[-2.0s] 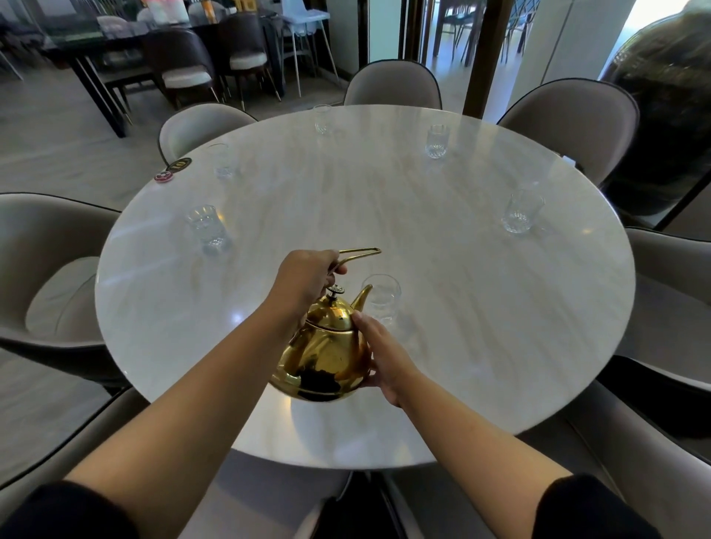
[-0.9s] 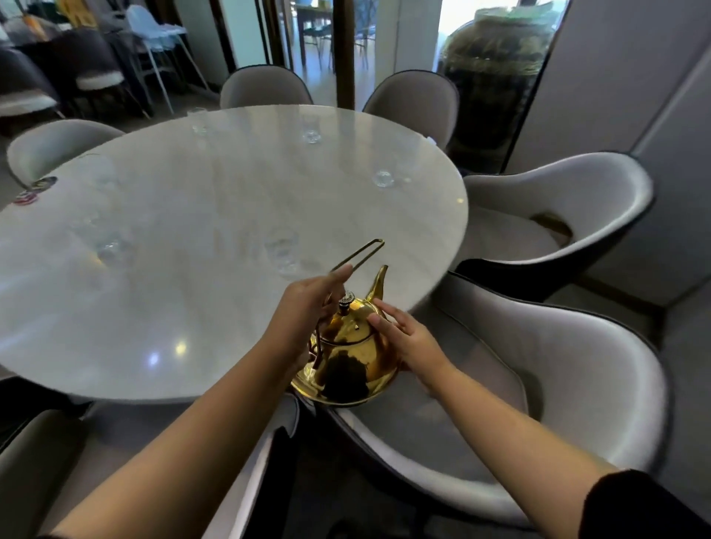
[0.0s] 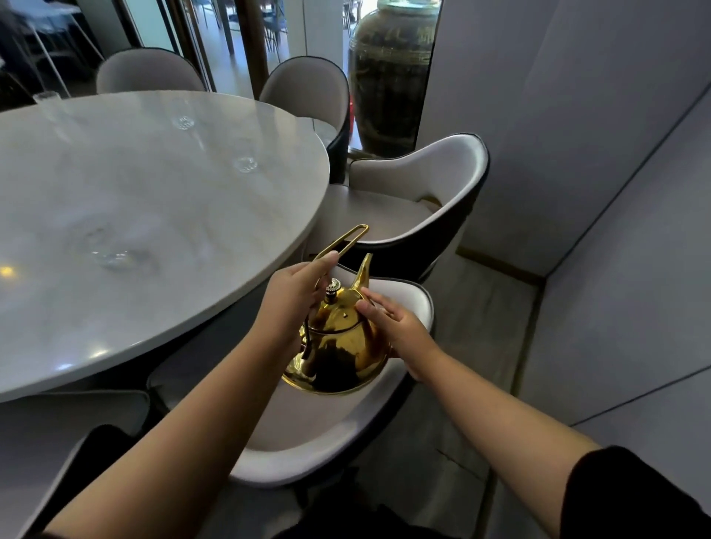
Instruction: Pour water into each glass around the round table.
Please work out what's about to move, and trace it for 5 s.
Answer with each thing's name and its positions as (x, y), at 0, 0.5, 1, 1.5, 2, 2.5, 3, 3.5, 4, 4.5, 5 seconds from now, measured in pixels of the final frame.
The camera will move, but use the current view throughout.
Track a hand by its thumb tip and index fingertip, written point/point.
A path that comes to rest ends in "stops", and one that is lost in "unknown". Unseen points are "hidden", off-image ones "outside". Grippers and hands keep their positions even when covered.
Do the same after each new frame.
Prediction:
gold metal kettle: (334, 342) (371, 261) (392, 210) (437, 160) (445, 140) (435, 112) (430, 100) (414, 96) (381, 93) (359, 92) (341, 94)
left hand: (338, 252)/(331, 292) (368, 186)/(372, 206) (385, 147)/(392, 162) (426, 107)/(432, 122) (435, 98)/(444, 109) (419, 78)/(434, 85) (413, 71)/(432, 71) (395, 70)/(415, 69) (364, 69)/(381, 66) (343, 69)/(359, 66) (323, 70)/(338, 65)
right hand: (357, 304)/(357, 289) (380, 237)/(373, 230) (392, 194)/(380, 195) (431, 148)/(416, 150) (438, 130)/(423, 135) (426, 106)/(411, 113) (414, 97)/(399, 104) (398, 95)/(386, 100) (365, 93)/(350, 106) (343, 93)/(331, 108) (322, 97)/(311, 112)

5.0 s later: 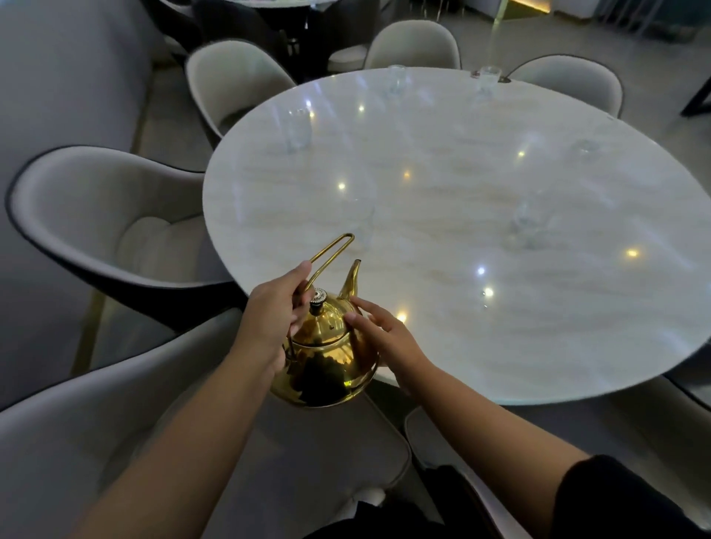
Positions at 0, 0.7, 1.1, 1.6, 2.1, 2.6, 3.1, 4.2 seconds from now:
gold metal kettle: (322, 355) (316, 256) (315, 244) (315, 238) (318, 235) (317, 231) stops
left hand: (307, 260)/(308, 306) (310, 169)/(321, 190) (322, 158)/(332, 174) (330, 150)/(339, 166) (336, 151)/(346, 166) (337, 149)/(348, 163) (336, 147)/(346, 160) (339, 143)/(350, 155)
right hand: (345, 314)/(347, 299) (335, 227)/(332, 232) (336, 218)/(331, 228) (338, 214)/(331, 227) (340, 214)/(334, 226) (338, 212)/(335, 223) stops

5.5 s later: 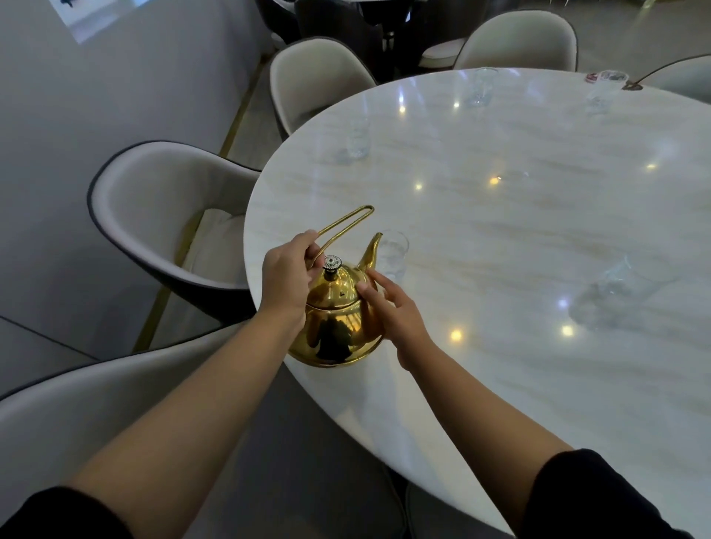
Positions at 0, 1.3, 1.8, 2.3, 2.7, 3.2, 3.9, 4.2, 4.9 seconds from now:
gold metal kettle: (334, 316) outside hidden outside hidden outside outside outside outside
right hand: (359, 281)/(364, 270) outside unknown

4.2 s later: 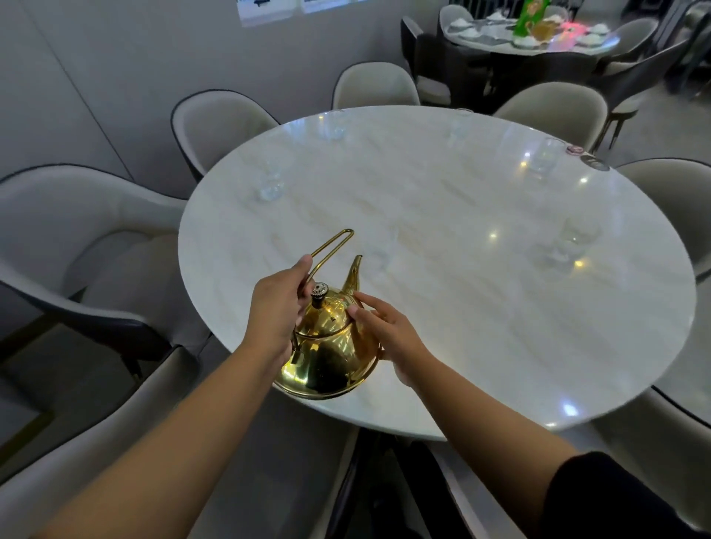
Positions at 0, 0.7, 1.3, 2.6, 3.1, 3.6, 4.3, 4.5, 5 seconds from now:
gold metal kettle: (327, 346) (338, 261) (345, 248) (341, 236) (342, 234) (343, 235) (343, 234) (342, 237) (344, 255)
left hand: (307, 253)/(307, 294) (350, 180)/(351, 202) (371, 170)/(374, 186) (379, 162)/(378, 174) (382, 161)/(381, 174) (384, 162)/(382, 174) (386, 159)/(385, 171) (385, 160)/(383, 173) (362, 176)/(366, 190)
right hand: (348, 307)/(350, 295) (359, 238)/(358, 247) (366, 234)/(362, 242) (360, 225)/(363, 239) (361, 223)/(362, 237) (362, 224)/(365, 239) (362, 223)/(362, 239) (362, 225)/(364, 242) (363, 235)/(361, 243)

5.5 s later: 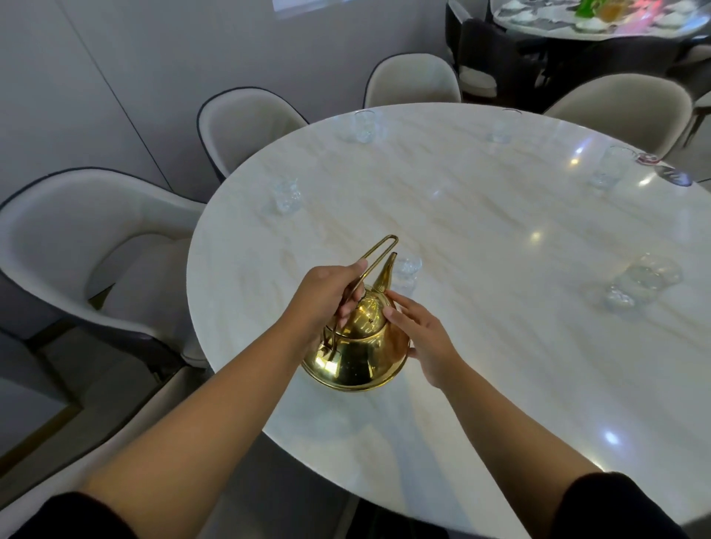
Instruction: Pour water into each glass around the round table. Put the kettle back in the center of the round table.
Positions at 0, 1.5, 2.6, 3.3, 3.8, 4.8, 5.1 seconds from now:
gold metal kettle: (355, 339) outside outside outside outside (563, 189) (514, 181)
right hand: (383, 308)/(382, 294) outside outside outside outside (551, 177)/(520, 177) (507, 170)/(484, 168)

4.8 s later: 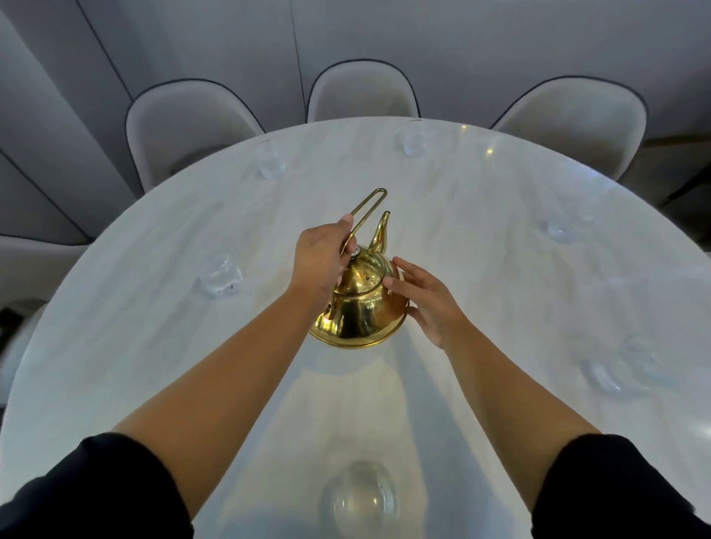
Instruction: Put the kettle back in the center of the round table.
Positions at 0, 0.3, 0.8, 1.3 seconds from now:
gold metal kettle: (360, 298) (378, 260) (386, 250) (386, 246)
left hand: (348, 214)/(352, 251) (372, 192)/(375, 219) (384, 189)/(385, 213) (380, 187)/(386, 213)
right hand: (383, 278)/(389, 261) (396, 246)/(403, 233) (404, 239)/(412, 228) (418, 236)/(420, 236)

